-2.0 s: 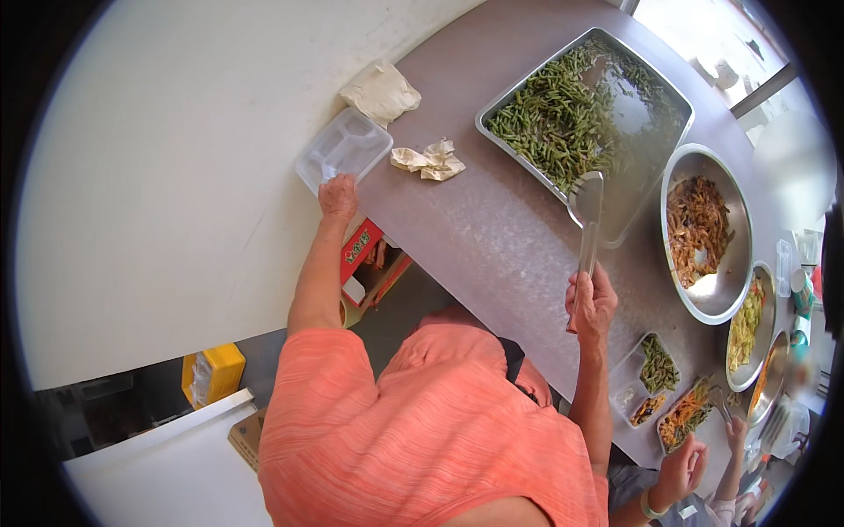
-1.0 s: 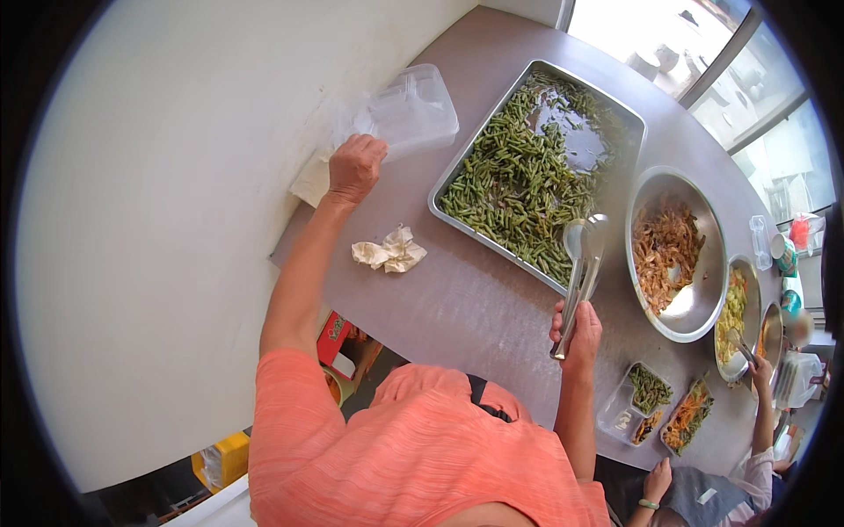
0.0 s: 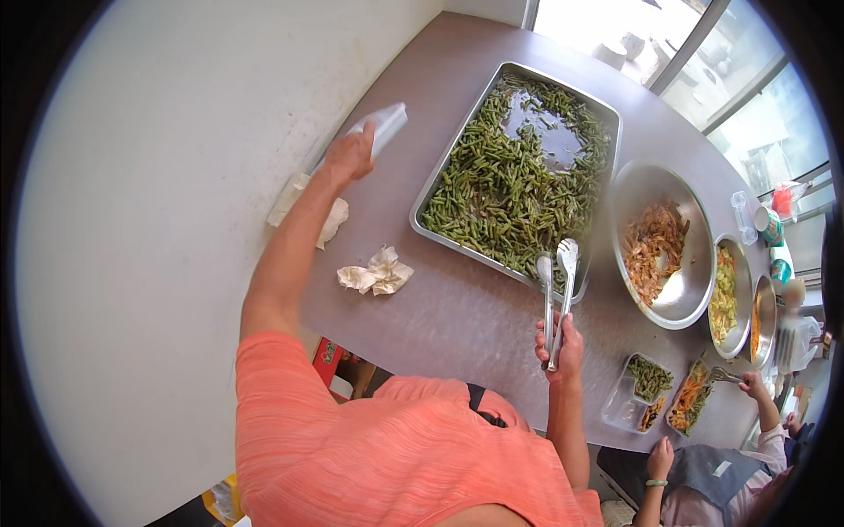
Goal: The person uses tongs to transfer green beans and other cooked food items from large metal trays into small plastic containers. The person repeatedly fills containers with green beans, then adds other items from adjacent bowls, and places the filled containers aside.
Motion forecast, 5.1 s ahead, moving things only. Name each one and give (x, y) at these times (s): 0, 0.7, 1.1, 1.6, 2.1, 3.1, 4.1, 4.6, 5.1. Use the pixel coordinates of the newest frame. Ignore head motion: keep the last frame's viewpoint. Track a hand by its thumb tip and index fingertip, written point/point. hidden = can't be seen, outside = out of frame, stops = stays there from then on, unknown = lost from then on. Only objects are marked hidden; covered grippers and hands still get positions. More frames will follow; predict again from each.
metal serving tongs: (557, 300) (569, 308) (558, 303) (571, 317) (585, 316) (540, 247) (538, 259) (529, 298) (528, 303)
clear plastic compartment container: (372, 136) (384, 137) (370, 143) (383, 118) (475, 336) (472, 307) stops
portion of green beans: hidden hidden hidden hidden hidden hidden (521, 230) (493, 278) (496, 292)
left hand: (365, 153)/(371, 131) (367, 165)/(365, 165) (357, 187)/(354, 178) (381, 144)/(375, 145) (513, 383)/(504, 375) (434, 287)/(427, 282) (433, 273)/(430, 268) stops
right hand: (570, 314)/(550, 314) (578, 332)/(558, 324) (563, 325)/(545, 324) (586, 332)/(557, 319) (596, 341)/(574, 335) (542, 272)/(557, 281) (547, 278)/(543, 293) (561, 322)/(565, 301) (558, 330)/(564, 308)

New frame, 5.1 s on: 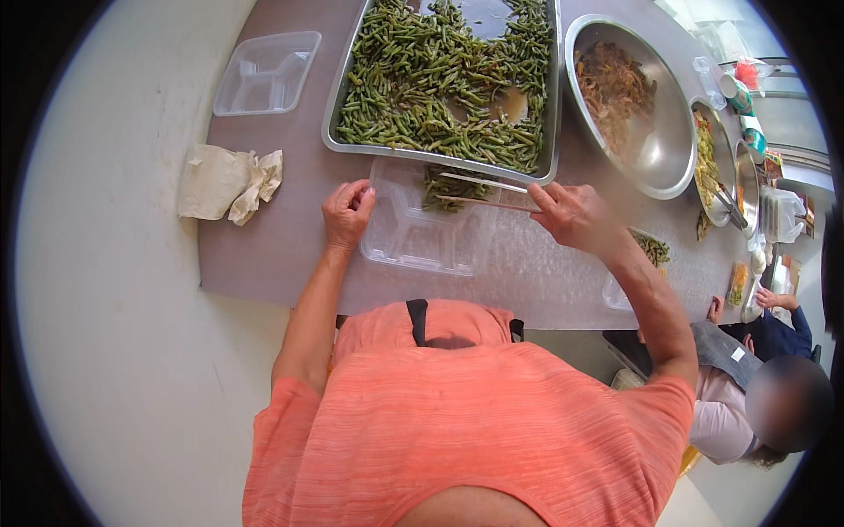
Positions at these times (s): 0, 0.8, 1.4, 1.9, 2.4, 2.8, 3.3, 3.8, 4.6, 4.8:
metal serving tongs: (494, 194) (460, 76) (491, 133) (456, 190) (453, 194) (458, 183) (466, 95) (477, 132) (474, 204) (454, 191)
right hand: (537, 217)/(539, 191) (475, 101)/(493, 91) (510, 154)/(518, 175) (491, 223)/(502, 198) (487, 227)/(497, 208) (487, 222)/(500, 197) (480, 129)/(500, 107) (494, 157)/(504, 175) (514, 236)/(521, 214) (492, 220)/(497, 200)

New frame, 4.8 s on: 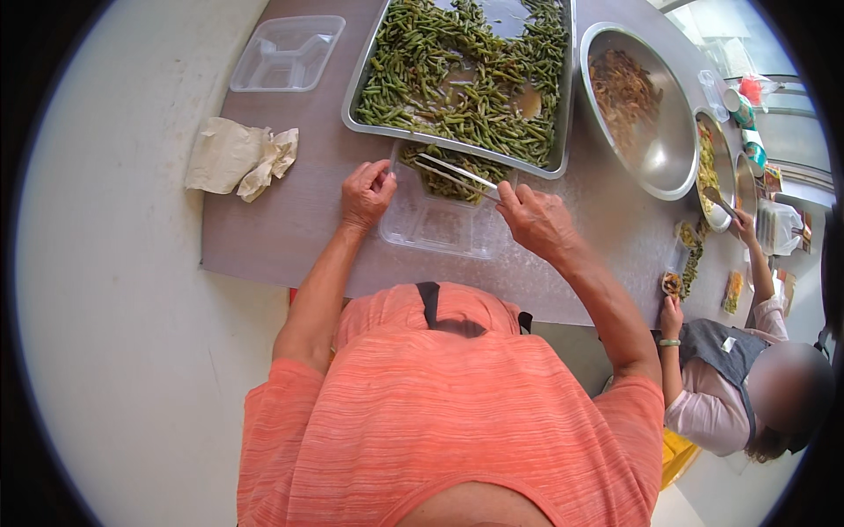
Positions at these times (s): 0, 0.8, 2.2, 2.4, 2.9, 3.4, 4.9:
metal serving tongs: (468, 179) (461, 200) (472, 208) (468, 202) (457, 214) (475, 210) (537, 73)
clear plastic compartment container: (444, 200) (441, 204) (440, 207) (440, 205) (440, 207) (438, 202) (432, 223)
left hand: (389, 175)/(388, 165) (381, 186)/(379, 175) (381, 189)/(378, 178) (381, 187)/(378, 176) (381, 189)/(380, 178) (380, 187)/(378, 176) (378, 195)/(376, 184)
right hand: (503, 210)/(510, 190) (496, 225)/(501, 208) (503, 243)/(511, 228) (498, 232)/(507, 218) (488, 244)/(498, 228) (496, 249)/(509, 227) (541, 98)/(547, 111)

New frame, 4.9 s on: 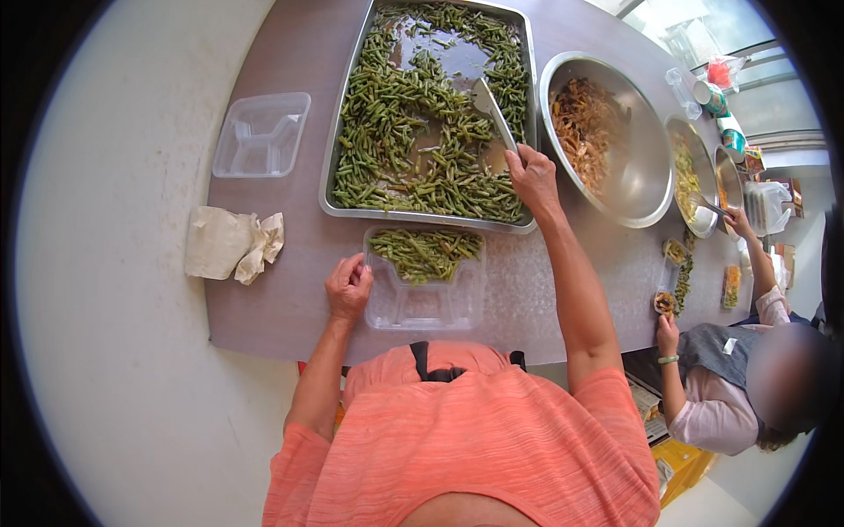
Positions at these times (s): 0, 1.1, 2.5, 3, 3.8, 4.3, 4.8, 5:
metal serving tongs: (501, 125) (478, 268) (444, 272) (570, 253) (600, 131) (615, 164) (592, 161) (598, 167)
clear plastic compartment container: (423, 278) (528, 285) stops
left hand: (366, 268)/(362, 258) (365, 258)/(360, 248) (363, 260)/(356, 249) (417, 276)/(413, 266) (435, 265)/(429, 256) (437, 263)/(431, 254) stops
right hand: (508, 151)/(516, 162) (494, 305)/(498, 299) (465, 303)/(470, 301) (582, 294)/(585, 287) (620, 147)/(618, 147) (631, 184)/(637, 179) (608, 184)/(618, 180) (610, 183)/(609, 178)

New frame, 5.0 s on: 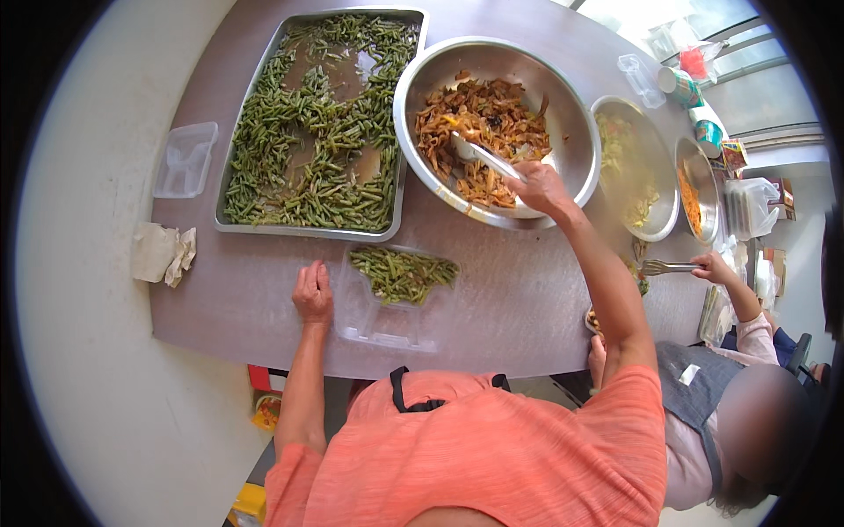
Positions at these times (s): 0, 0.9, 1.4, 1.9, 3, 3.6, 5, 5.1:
metal serving tongs: (493, 162) (513, 177) (519, 204) (485, 279) (492, 279) (530, 183) (625, 204) (626, 191)
clear plastic compartment container: (397, 296) (416, 293) (420, 264) (412, 271) (409, 267) (409, 267) (513, 277) (515, 276)
portion of green beans: (404, 274) (408, 268) (404, 244) (399, 250) (395, 246) (395, 246) (521, 256) (523, 257)
portion of brown braised strips: (462, 149) (486, 156) (486, 173) (461, 249) (456, 261) (456, 261) (553, 297) (555, 297)
left hand: (319, 267)/(319, 260) (368, 298)/(366, 295) (379, 287)/(376, 283) (369, 292)/(365, 284) (363, 295)/(349, 281) (357, 295)/(345, 282) (466, 269)/(464, 250) (471, 270)/(468, 250)
right hand: (507, 179)/(510, 174) (524, 208)/(532, 205) (534, 248)/(537, 234) (500, 310)/(510, 297) (510, 309)/(519, 301) (541, 217)/(552, 214) (629, 231)/(643, 228) (628, 217)/(642, 213)

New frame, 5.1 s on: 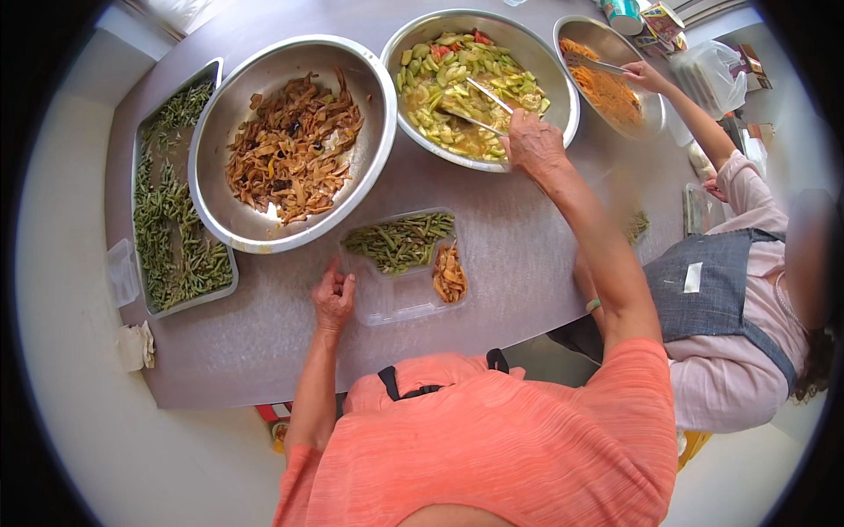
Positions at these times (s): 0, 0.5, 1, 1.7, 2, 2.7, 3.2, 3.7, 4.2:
metal serving tongs: (485, 111) (483, 101) (495, 114) (500, 120) (497, 125) (478, 206) (467, 207) (453, 211) (515, 141)
clear plastic compartment container: (404, 265) (444, 244) (425, 274) (427, 262) (433, 254) (412, 226) (410, 233) stops
portion of green beans: (400, 241) (444, 218) (446, 270) (453, 276) (456, 270) (429, 244) (428, 250) stops
portion of brown braised strips: (448, 273) (486, 254) (414, 319) (394, 290) (396, 278) (369, 240) (369, 247) stops
portion of cooked zucchini slices: hidden hidden (463, 93) (469, 93) (466, 100) (445, 183) (427, 197) stops
left hand: (347, 277)/(337, 259) (386, 249)/(380, 230) (410, 222)/(429, 215) (362, 304)/(357, 299) (381, 286)/(380, 286) (354, 245)/(354, 242) (353, 252)/(353, 250) (352, 253)/(351, 250) (322, 258)/(314, 252)
right hand: (504, 138)/(522, 125) (489, 117)/(502, 120) (505, 125)/(513, 142) (511, 133)/(514, 151) (509, 141)/(508, 156) (496, 232)/(506, 230) (486, 243)/(500, 232) (478, 244)/(491, 234) (530, 180)/(546, 176)

